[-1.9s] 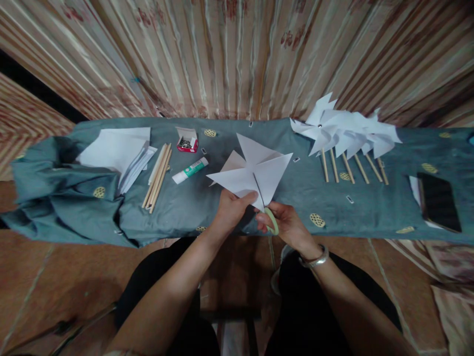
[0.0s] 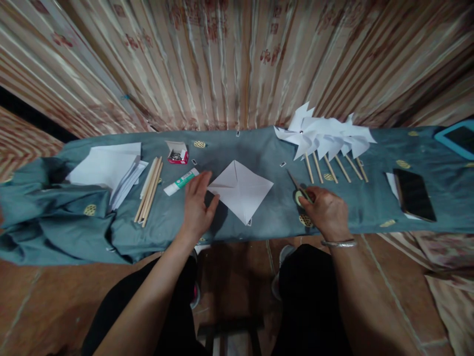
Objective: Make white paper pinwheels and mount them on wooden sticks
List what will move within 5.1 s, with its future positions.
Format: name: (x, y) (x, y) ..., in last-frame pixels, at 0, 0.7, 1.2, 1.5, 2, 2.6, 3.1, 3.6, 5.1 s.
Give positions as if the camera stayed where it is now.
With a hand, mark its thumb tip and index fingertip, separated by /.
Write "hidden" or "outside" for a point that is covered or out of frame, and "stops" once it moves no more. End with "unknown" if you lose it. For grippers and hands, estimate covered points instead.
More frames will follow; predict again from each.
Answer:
green and white glue stick: (183, 181) (183, 181) (183, 181) (183, 181) (185, 182) (223, 182) (261, 183) (265, 185) (251, 175)
white glue stick cap: (170, 190) (170, 190) (170, 190) (170, 190) (171, 190) (206, 190) (215, 190) (193, 192) (181, 183)
left hand: (218, 195)/(213, 173) (240, 212)/(243, 199) (238, 213)/(240, 198) (233, 209)/(234, 199) (178, 194)/(173, 180) (213, 192)/(215, 183) (226, 193)/(223, 181) (200, 191)/(201, 179) (248, 216)/(247, 197)
right hand: (300, 196)/(305, 194) (261, 200)/(251, 188) (248, 198)/(239, 187) (247, 199)/(240, 188) (247, 195)/(243, 181) (237, 197)/(237, 187) (266, 174)/(262, 182) (266, 181)/(265, 183) (242, 178)/(248, 181)

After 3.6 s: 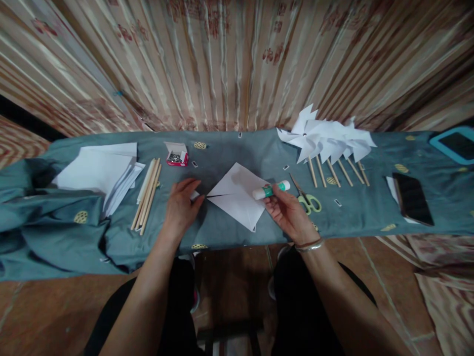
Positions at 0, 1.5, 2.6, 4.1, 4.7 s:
green and white glue stick: (271, 190) (255, 179) (247, 184) (254, 184) (253, 181)
white glue stick cap: (195, 196) (182, 187) stops
left hand: (202, 195)/(202, 182) (252, 221)/(251, 202) stops
right hand: (273, 186)/(271, 188) (246, 182)/(252, 184) (238, 191)/(243, 190) (246, 190)/(250, 186) (244, 185)/(248, 183)

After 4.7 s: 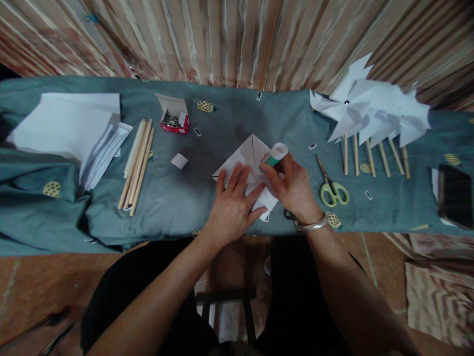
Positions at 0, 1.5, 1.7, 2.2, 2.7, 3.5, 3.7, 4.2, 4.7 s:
green and white glue stick: (273, 159) (306, 163) (301, 171) (284, 171) (275, 180) (269, 185) (265, 188) (199, 162) (186, 167)
white glue stick cap: (179, 160) hidden (179, 161) (236, 180) (242, 180) (247, 188) (244, 189) (177, 173) (167, 179)
left hand: (266, 210)/(264, 185) (211, 169)/(191, 133) (185, 165)/(171, 143) (244, 191)/(237, 177) (250, 190)/(244, 175) (254, 194)/(249, 179) (256, 199)/(251, 183) (195, 175)/(189, 164) (235, 208)/(247, 194)
right hand: (262, 165)/(265, 161) (325, 147)/(312, 155) (314, 157)/(300, 163) (297, 172)/(293, 166) (289, 178)/(284, 173) (282, 184)/(277, 180) (275, 188)/(271, 182) (282, 188)/(278, 181) (277, 209)/(261, 200)

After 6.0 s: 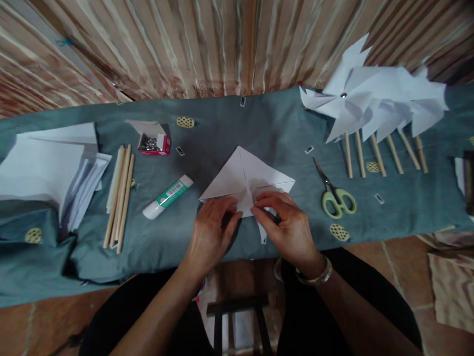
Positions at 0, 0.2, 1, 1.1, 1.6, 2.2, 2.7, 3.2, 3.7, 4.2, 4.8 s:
white paper square with diagonal cuts: (247, 185) (246, 185) (247, 186) (247, 186) (247, 187) (247, 187) (247, 189) (247, 190) (249, 193) (244, 199) (243, 201)
left hand: (239, 212)/(237, 205) (240, 212)/(238, 210) (240, 212)/(239, 212) (240, 212)/(239, 211) (240, 212)/(240, 211) (242, 214)/(245, 207) (246, 217)/(249, 208) (245, 216)/(248, 211) (241, 215)/(246, 209) (235, 224)/(241, 213) (249, 234)/(252, 229)
right hand: (255, 209)/(254, 209) (256, 209)/(255, 209) (261, 208)/(249, 200) (263, 209)/(247, 196) (260, 211)/(242, 195) (258, 211)/(242, 196) (256, 211)/(239, 196) (255, 211)/(238, 197) (286, 184)/(285, 164) (279, 197)/(276, 200) (285, 201)/(276, 192)

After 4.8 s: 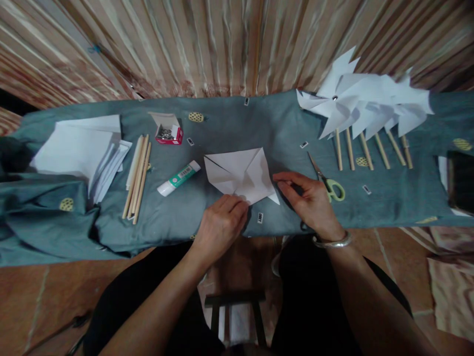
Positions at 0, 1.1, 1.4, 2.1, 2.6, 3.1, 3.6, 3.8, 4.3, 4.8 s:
left hand: (247, 211)/(250, 208) (253, 220)/(260, 210) (252, 216)/(258, 209) stops
right hand: (279, 185)/(272, 178) (262, 196)/(261, 200) (262, 196)/(261, 200) (261, 196)/(260, 199) (259, 196)/(259, 198) (258, 196)/(249, 191) (260, 203)/(243, 190) stops

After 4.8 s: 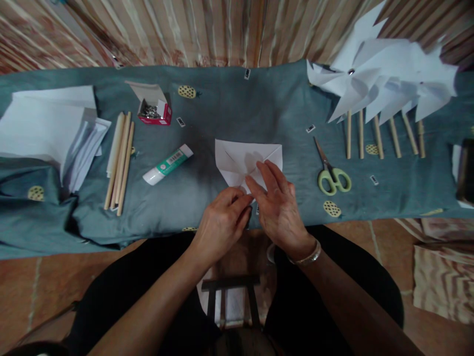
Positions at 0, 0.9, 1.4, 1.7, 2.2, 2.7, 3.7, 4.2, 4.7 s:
left hand: (248, 206)/(256, 200) (249, 208)/(255, 200) (248, 207)/(255, 199) (245, 207)/(253, 198) (223, 193)/(235, 187) (237, 190)/(244, 181) (254, 209)/(256, 206) (254, 215)/(255, 213) (255, 215)/(255, 214)
right hand: (257, 196)/(239, 180) (276, 188)/(257, 162) (279, 159)/(274, 136) (281, 158)/(271, 140) (285, 162)/(281, 154) (283, 177)/(280, 171) (284, 195)/(276, 185) (267, 187)/(264, 186) (260, 184)/(259, 187)

